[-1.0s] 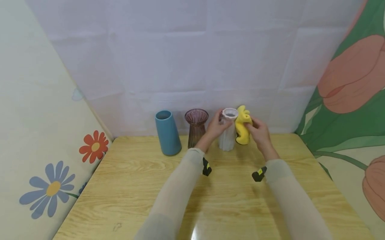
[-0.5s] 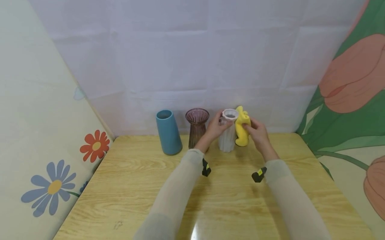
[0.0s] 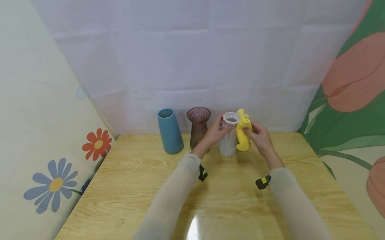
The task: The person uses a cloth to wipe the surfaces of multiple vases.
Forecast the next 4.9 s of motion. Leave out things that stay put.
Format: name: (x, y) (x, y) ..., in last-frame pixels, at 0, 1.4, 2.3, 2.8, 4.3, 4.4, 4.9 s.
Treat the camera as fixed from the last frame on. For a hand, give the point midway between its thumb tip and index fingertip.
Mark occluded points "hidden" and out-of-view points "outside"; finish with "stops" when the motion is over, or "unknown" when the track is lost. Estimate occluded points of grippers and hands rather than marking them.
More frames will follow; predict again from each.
white ribbed vase: (229, 135) (211, 157) (199, 166) stops
yellow cloth: (243, 130) (227, 153) (214, 162) (213, 163) (215, 176) (215, 176) (216, 182)
left hand: (223, 119) (206, 140) (192, 150) (190, 151) stops
right hand: (238, 124) (221, 149) (207, 157) (207, 159) (208, 171) (208, 172) (209, 178)

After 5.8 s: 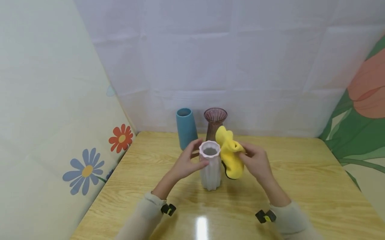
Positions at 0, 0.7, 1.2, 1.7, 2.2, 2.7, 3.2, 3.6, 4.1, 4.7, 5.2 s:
yellow cloth: (230, 153) (224, 158) (224, 160) (224, 166) (224, 171) (224, 176) (225, 179) (225, 180) (232, 157) (220, 157) (220, 160)
right hand: (229, 147) (218, 153) (219, 157) (220, 163) (219, 170) (218, 175) (219, 180) (220, 182) (232, 150) (215, 153) (215, 159)

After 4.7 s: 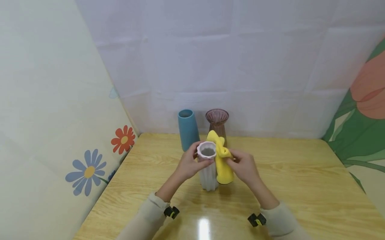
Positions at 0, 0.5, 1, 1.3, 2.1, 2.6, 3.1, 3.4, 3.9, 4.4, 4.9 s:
yellow cloth: (222, 158) (222, 161) (223, 168) (223, 172) (225, 178) (225, 180) (232, 166) (228, 154) (222, 158) (221, 160) (222, 166)
right hand: (217, 154) (216, 161) (217, 167) (217, 170) (218, 179) (219, 183) (231, 160) (228, 152) (215, 160) (214, 164) (216, 171)

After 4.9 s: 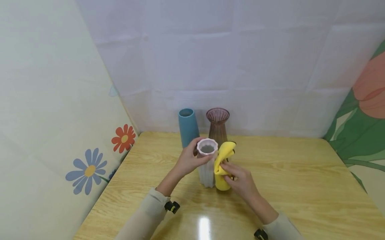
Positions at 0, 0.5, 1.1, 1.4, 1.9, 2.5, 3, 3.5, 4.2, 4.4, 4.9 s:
yellow cloth: (222, 165) (223, 171) (224, 179) (230, 175) (227, 150) (220, 154) (220, 157) (220, 160) (222, 169) (223, 171) (223, 175)
right hand: (216, 170) (217, 176) (215, 185) (225, 170) (227, 150) (217, 157) (214, 161) (215, 164) (216, 174) (216, 177) (215, 181)

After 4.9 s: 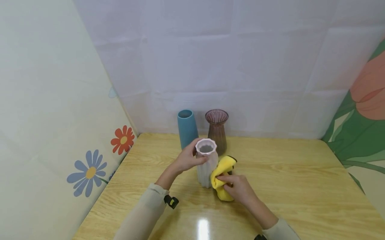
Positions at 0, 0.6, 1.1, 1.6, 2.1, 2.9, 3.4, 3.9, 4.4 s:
yellow cloth: (222, 176) (226, 181) (226, 154) (220, 155) (219, 159) (219, 164) (220, 170) (221, 174) (222, 180)
right hand: (214, 182) (218, 180) (226, 154) (216, 156) (212, 161) (213, 168) (213, 172) (213, 177) (212, 184)

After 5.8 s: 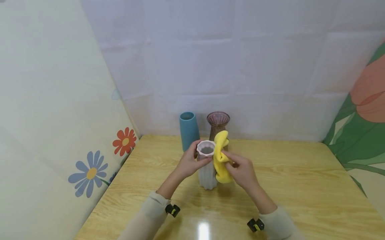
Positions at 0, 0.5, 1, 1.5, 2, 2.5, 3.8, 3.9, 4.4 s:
white ribbed vase: (207, 165) (206, 165) (206, 165) (207, 165) (207, 165) (207, 164) (223, 158) (224, 158) (230, 155)
yellow cloth: (222, 157) (221, 163) (222, 166) (222, 172) (224, 179) (225, 182) (254, 175) (256, 175) (266, 174)
left hand: (201, 150) (202, 150) (202, 151) (202, 150) (202, 151) (203, 151) (219, 144) (220, 143) (227, 141)
right hand: (218, 157) (216, 165) (216, 170) (216, 175) (216, 180) (217, 184) (254, 167) (257, 167) (269, 165)

